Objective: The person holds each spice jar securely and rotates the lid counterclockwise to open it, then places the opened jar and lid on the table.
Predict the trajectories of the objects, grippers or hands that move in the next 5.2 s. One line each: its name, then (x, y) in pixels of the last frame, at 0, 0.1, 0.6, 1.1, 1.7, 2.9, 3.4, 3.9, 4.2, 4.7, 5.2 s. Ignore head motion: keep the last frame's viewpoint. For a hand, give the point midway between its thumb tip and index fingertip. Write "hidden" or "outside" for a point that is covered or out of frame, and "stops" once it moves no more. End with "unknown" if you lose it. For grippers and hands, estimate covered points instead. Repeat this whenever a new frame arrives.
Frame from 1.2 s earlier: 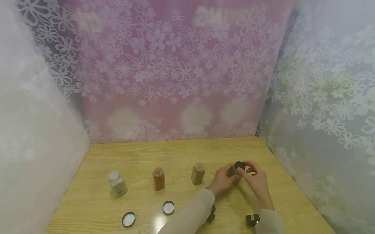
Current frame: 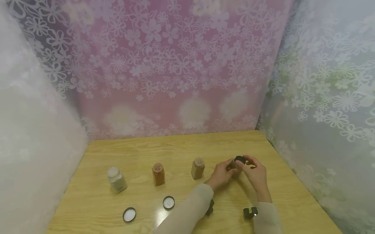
black spice jar lid: (240, 160) (239, 160) (239, 160) (240, 160) (239, 160) (239, 160) (240, 160) (239, 160) (240, 160) (244, 160) (249, 168)
right hand: (243, 158) (244, 158) (243, 158) (244, 158) (244, 159) (241, 158) (241, 158) (240, 157) (240, 157) (244, 158) (248, 165)

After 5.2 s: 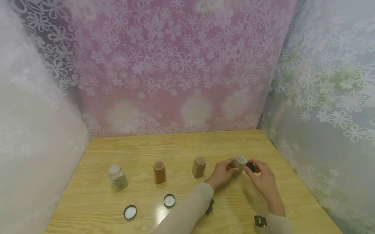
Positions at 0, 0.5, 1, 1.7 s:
black spice jar lid: (251, 167) (248, 175) (240, 185) (242, 190)
right hand: (250, 164) (246, 174) (245, 185) (244, 190)

